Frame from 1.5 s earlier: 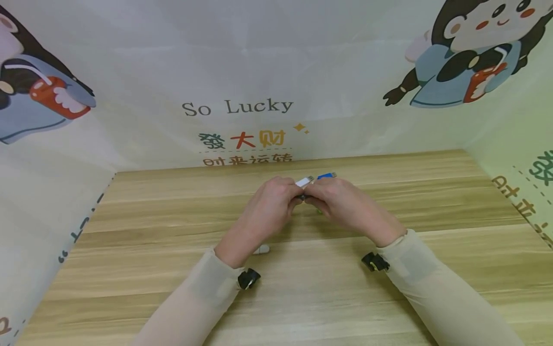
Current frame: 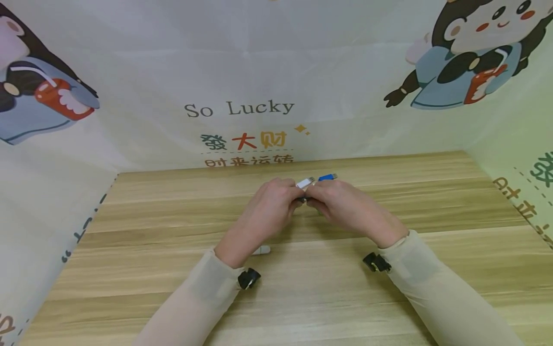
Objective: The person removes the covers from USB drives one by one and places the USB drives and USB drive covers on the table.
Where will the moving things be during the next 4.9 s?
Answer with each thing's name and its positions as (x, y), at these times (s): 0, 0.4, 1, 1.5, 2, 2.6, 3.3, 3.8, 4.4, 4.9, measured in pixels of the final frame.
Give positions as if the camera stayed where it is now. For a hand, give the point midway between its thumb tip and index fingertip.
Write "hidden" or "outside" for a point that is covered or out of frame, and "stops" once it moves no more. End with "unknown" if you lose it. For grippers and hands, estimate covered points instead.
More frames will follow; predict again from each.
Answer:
gray USB drive: (302, 200) (302, 200) (301, 201) (298, 200) (296, 199) (288, 195) (284, 185) (284, 186) stops
gray USB cover: hidden hidden hidden (309, 200) (310, 199) (316, 197) (323, 202) (329, 207) (334, 211) (334, 213)
left hand: (296, 199) (296, 199) (295, 201) (290, 201) (289, 199) (282, 197) (276, 189) stops
right hand: (296, 200) (298, 201) (299, 203) (302, 202) (301, 200) (304, 199) (313, 204) (318, 209) (323, 213) (323, 214)

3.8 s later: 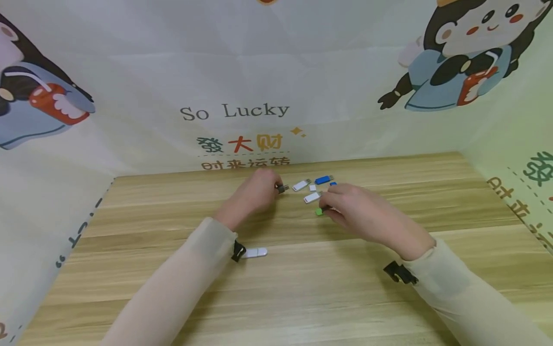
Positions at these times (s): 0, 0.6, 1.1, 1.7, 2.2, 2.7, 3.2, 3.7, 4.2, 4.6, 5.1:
gray USB cover: (325, 209) (330, 212) (330, 214) (327, 211) (313, 200) (299, 196) (291, 195) stops
left hand: (272, 190) (274, 188) (273, 189) (273, 188) (266, 183) (257, 192) (245, 201) (233, 211) (230, 215) (233, 220) (243, 231)
right hand: (314, 210) (320, 215) (320, 216) (317, 213) (304, 205) (292, 197) (283, 195) (282, 196) (282, 196) (286, 194) (299, 203)

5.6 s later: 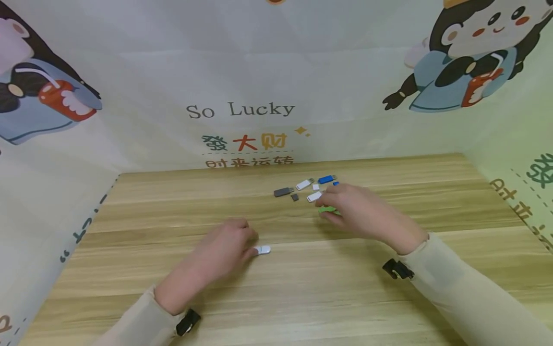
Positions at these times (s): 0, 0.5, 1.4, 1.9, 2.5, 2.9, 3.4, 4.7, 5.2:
white USB drive: (257, 251) (256, 251) (264, 235) (274, 219) (286, 203) (292, 196) (297, 189) (301, 191) (301, 192)
white USB cover: (266, 249) (265, 250) (274, 234) (284, 217) (295, 202) (300, 195) (303, 190) stops
left hand: (252, 241) (251, 247) (261, 234) (270, 219) (280, 203) (286, 196) (289, 190) (295, 192) (295, 192)
right hand: (310, 210) (312, 218) (302, 216) (295, 210) (291, 201) (291, 196) (293, 190) stops

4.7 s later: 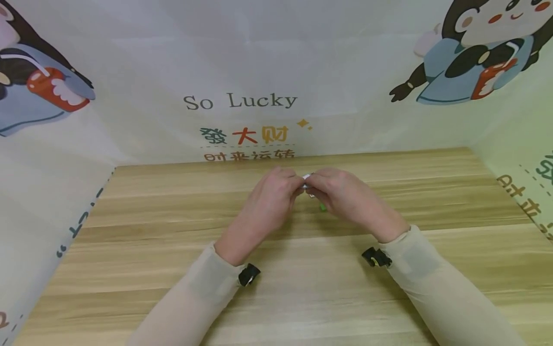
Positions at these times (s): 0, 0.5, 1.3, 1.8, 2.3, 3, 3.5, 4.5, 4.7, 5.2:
white USB drive: (303, 186) (303, 188) (303, 189) (302, 188) (298, 186) (291, 187) (290, 189) (294, 198) stops
white USB cover: (308, 186) (308, 188) (308, 189) (310, 188) (314, 186) (323, 187) (331, 193) (340, 203) stops
left hand: (296, 187) (297, 188) (295, 189) (292, 190) (289, 188) (282, 190) (281, 190) (287, 196) stops
right hand: (295, 188) (296, 188) (299, 190) (300, 190) (303, 189) (313, 189) (320, 195) (329, 203) stops

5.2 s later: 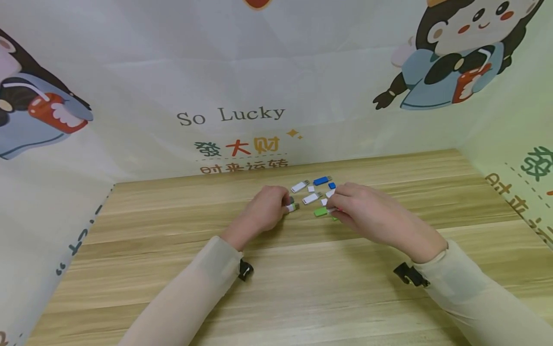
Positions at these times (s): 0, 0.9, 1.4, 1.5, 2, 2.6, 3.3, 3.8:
white USB cover: (332, 210) (327, 210) (319, 211) (317, 211) (305, 211) (298, 213) stops
left hand: (282, 206) (282, 206) (280, 204) (279, 203) (269, 201) (251, 203) (243, 204) (243, 206)
right hand: (320, 210) (316, 211) (310, 211) (308, 210) (298, 211) (289, 212) stops

